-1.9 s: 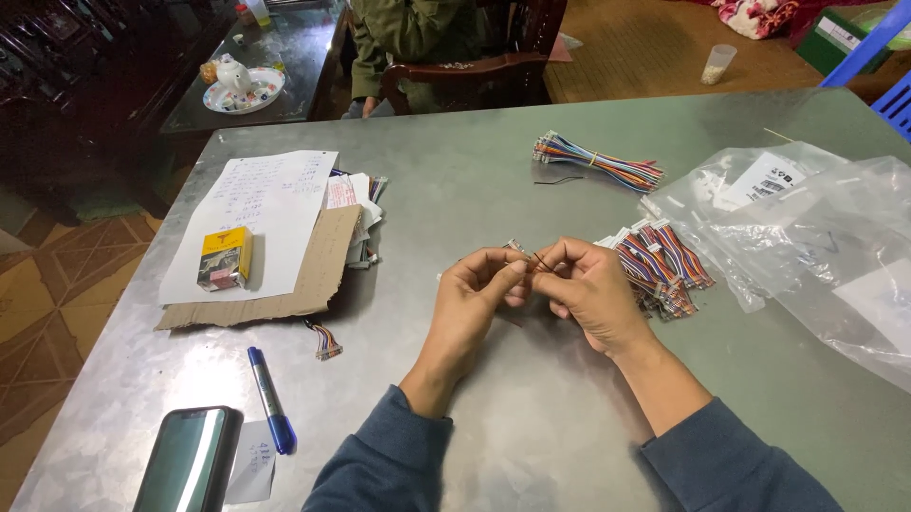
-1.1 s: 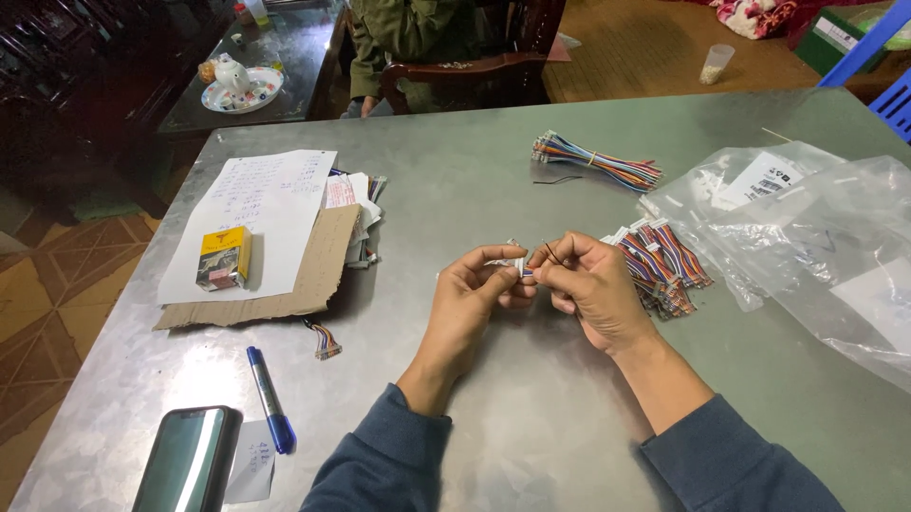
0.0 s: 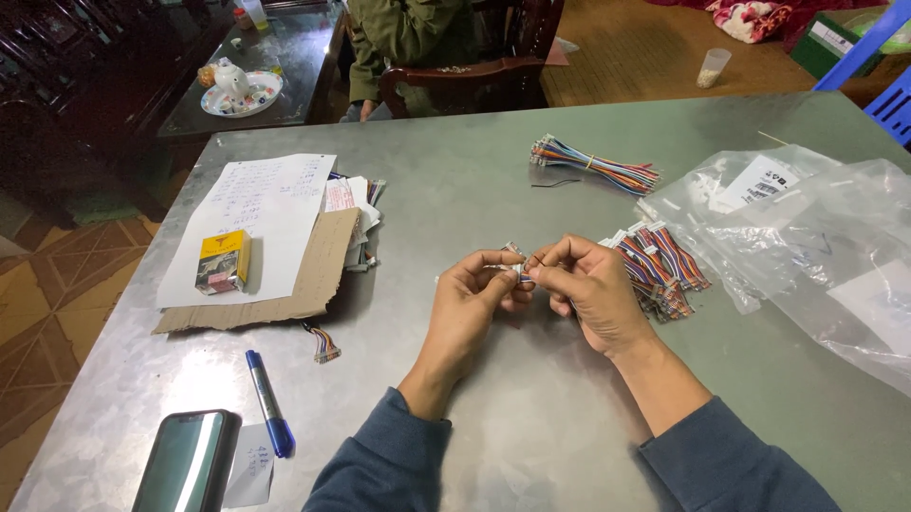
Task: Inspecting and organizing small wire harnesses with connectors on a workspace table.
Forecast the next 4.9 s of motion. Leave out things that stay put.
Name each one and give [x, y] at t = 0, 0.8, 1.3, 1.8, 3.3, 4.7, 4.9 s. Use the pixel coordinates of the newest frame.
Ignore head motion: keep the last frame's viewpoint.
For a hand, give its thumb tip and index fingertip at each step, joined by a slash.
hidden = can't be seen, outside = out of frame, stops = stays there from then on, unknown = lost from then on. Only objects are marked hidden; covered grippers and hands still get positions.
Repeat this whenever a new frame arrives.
short multicolored wire harness: [532, 272] [538, 271] [533, 275] [531, 277] [563, 275] hidden hidden
short multicolored wire harness: hidden hidden hidden hidden [495, 272] [520, 249] [540, 264]
left hand: [515, 276]/[522, 259] [518, 277]/[527, 259] [516, 279]/[526, 262] [517, 279]/[526, 262] [486, 294]/[480, 286] [506, 268]/[506, 276] [530, 293]/[524, 284]
right hand: [529, 273]/[544, 272] [531, 278]/[544, 275] [531, 267]/[543, 268] [532, 283]/[539, 280] [544, 274]/[537, 266] [532, 252]/[534, 252] [533, 241]/[529, 244]

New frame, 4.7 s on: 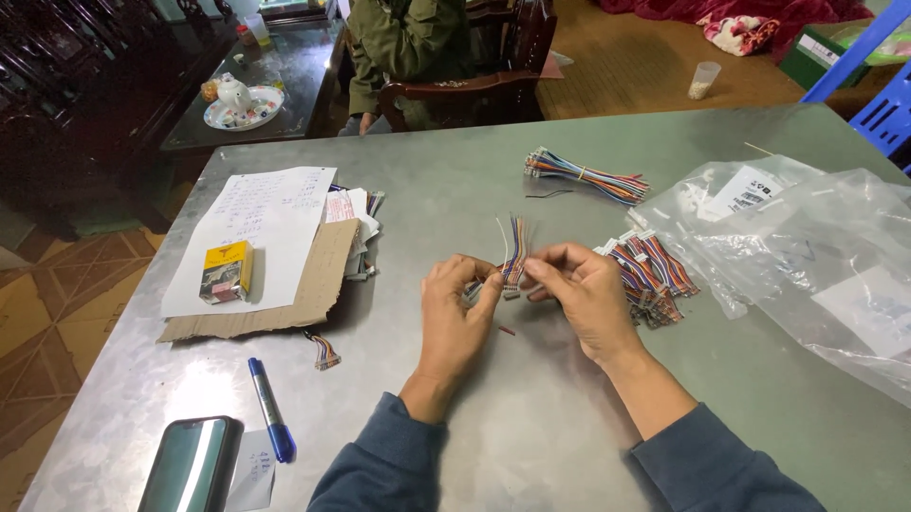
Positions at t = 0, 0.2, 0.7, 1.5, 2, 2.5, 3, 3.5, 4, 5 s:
short multicolored wire harness: [514, 259] [533, 273] [565, 283] [563, 257] [549, 258] [534, 266] [539, 266] [538, 267] [537, 266] [529, 266]
small white plastic connector: hidden hidden hidden [509, 293] [508, 284] [506, 276] [510, 275] [499, 272] [512, 277] [502, 271]
left hand: [500, 277]/[500, 285] [524, 301]/[517, 293] [543, 320]/[544, 314] [508, 305]/[512, 285] [509, 289]/[509, 282] [501, 274]/[503, 266] [511, 276]/[518, 267] [505, 276]/[512, 263] [515, 277]/[517, 274] [501, 276]/[513, 259]
right hand: [525, 261]/[527, 262] [525, 251]/[522, 254] [561, 229]/[544, 246] [548, 239]/[552, 242] [533, 257]/[539, 258] [521, 278]/[529, 274] [519, 278]/[528, 271] [518, 281]/[529, 276] [517, 278]/[526, 277] [510, 276]/[513, 273]

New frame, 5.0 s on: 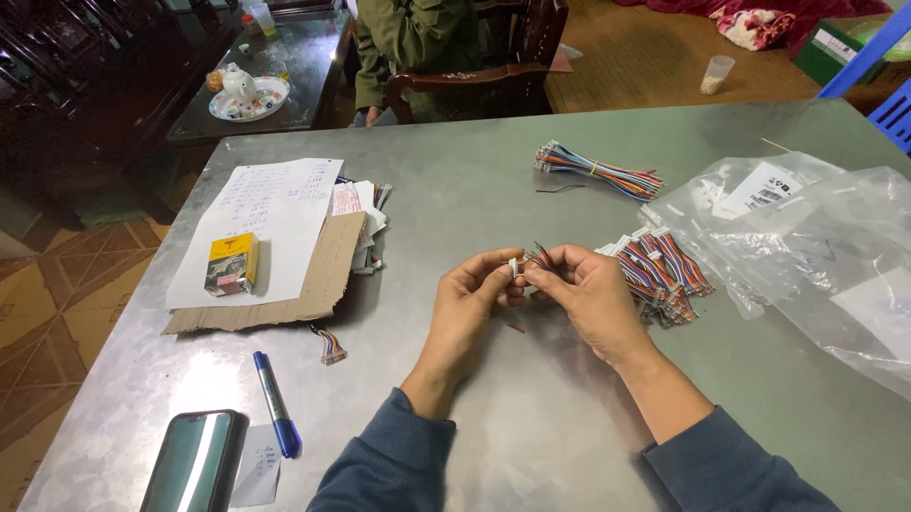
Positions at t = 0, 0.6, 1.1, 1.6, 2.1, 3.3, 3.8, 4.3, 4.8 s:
right hand: [520, 271]/[523, 268] [526, 280]/[530, 278] [523, 274]/[524, 267] [533, 273]/[541, 269] [532, 276]/[540, 272] [526, 277]/[536, 270] [532, 279]/[544, 275] [531, 280]/[541, 275] [521, 283]/[527, 278]

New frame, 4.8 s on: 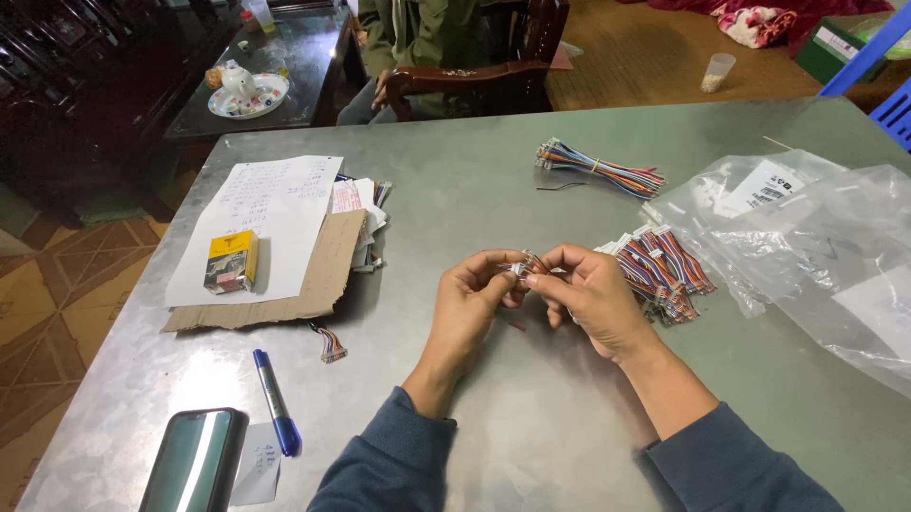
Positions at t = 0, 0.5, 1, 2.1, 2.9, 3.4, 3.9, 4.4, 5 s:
right hand: [522, 281]/[527, 277] [525, 275]/[533, 267] [531, 276]/[546, 271] [531, 272]/[544, 270] [533, 279]/[550, 274] stops

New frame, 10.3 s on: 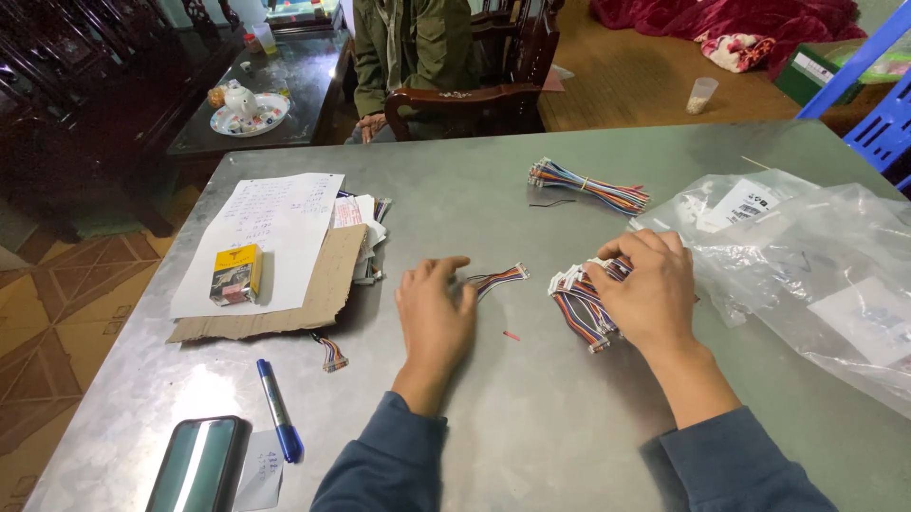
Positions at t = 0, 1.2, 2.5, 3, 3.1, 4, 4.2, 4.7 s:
short multicolored wire harness: [497, 277] [538, 260] [557, 265] [551, 264] [552, 264] [534, 281] stops
small white plastic connector: hidden hidden [482, 300] [504, 276] [506, 273] [503, 276] [505, 276] [514, 280]
left hand: [468, 289]/[467, 266] [488, 279]/[487, 275] [471, 297]/[469, 292] [504, 282]/[504, 267] [504, 277]/[507, 267] [501, 282]/[506, 270] [499, 283]/[507, 266] [511, 281]/[513, 274]
right hand: [596, 269]/[604, 262] [529, 270]/[531, 261] [544, 258]/[548, 261] [528, 275]/[536, 275] [528, 274]/[535, 272] [512, 296]/[517, 285] [514, 294]/[518, 287] [518, 284]/[526, 281]

